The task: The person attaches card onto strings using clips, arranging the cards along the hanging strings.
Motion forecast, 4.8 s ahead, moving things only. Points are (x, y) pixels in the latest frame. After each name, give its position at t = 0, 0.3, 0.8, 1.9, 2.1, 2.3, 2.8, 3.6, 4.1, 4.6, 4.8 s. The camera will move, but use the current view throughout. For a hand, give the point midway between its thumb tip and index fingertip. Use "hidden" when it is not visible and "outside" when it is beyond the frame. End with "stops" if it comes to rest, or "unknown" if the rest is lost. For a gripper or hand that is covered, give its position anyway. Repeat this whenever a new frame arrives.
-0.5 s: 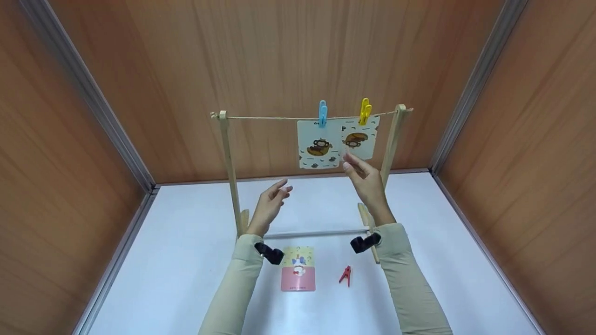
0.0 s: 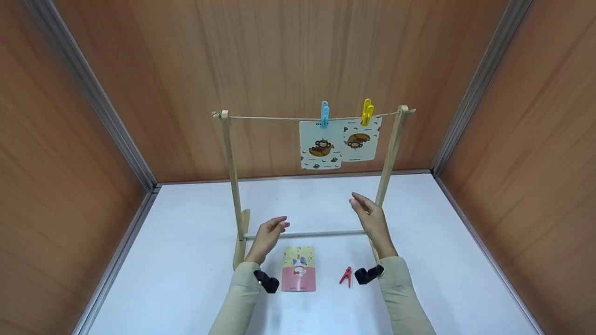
left hand: (281, 220) (280, 234) (281, 244) (281, 249) (282, 250) (283, 252) (284, 254) (283, 258) (282, 260) stops
right hand: (348, 197) (349, 214) (347, 239) (346, 273) stops

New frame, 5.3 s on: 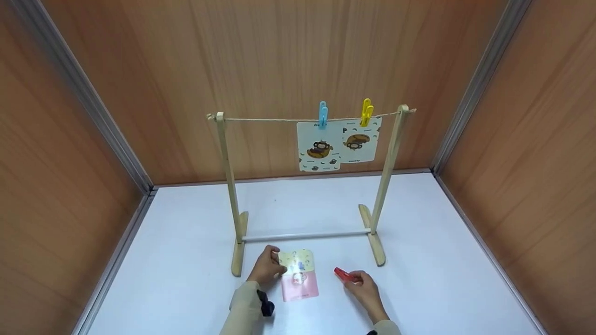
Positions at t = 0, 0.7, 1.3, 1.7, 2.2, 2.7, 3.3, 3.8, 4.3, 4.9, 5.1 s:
pink and yellow card: (298, 274) (296, 274) (293, 272) (287, 265) (283, 255) (280, 239) (279, 219) (275, 205) (273, 194) (272, 182) (273, 178)
red clothespin: (342, 274) (342, 276) (345, 275) (345, 269) (341, 262) (336, 252) (333, 239) (328, 230) (321, 217) (315, 197) (313, 191)
left hand: (279, 261) (277, 263) (273, 261) (267, 254) (263, 244) (259, 230) (257, 211) (254, 197) (252, 186) (251, 174) (251, 170)
right hand: (343, 279) (344, 272) (348, 269) (346, 262) (343, 254) (337, 245) (331, 232) (327, 222) (318, 209) (313, 190) (311, 183)

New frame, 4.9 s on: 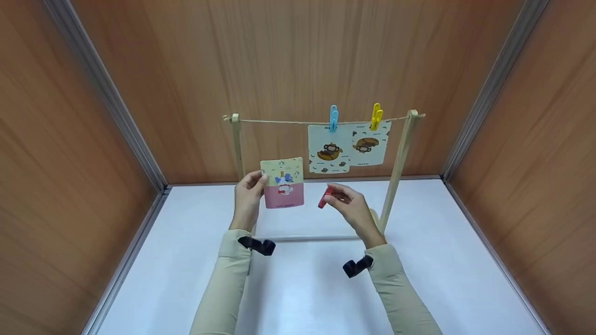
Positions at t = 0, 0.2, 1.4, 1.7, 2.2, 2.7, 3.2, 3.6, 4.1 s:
pink and yellow card: (282, 182) (283, 179) (286, 159) (286, 157) (286, 153) stops
red clothespin: (324, 198) (322, 192) (315, 148) (310, 138) (305, 124) (296, 117) (293, 114) (291, 114) (290, 119)
left hand: (262, 174) (262, 170) (263, 149) (263, 147) (263, 143) stops
right hand: (322, 191) (320, 184) (312, 141) (309, 130) (304, 116) (295, 107) (290, 104) (288, 104) (286, 108)

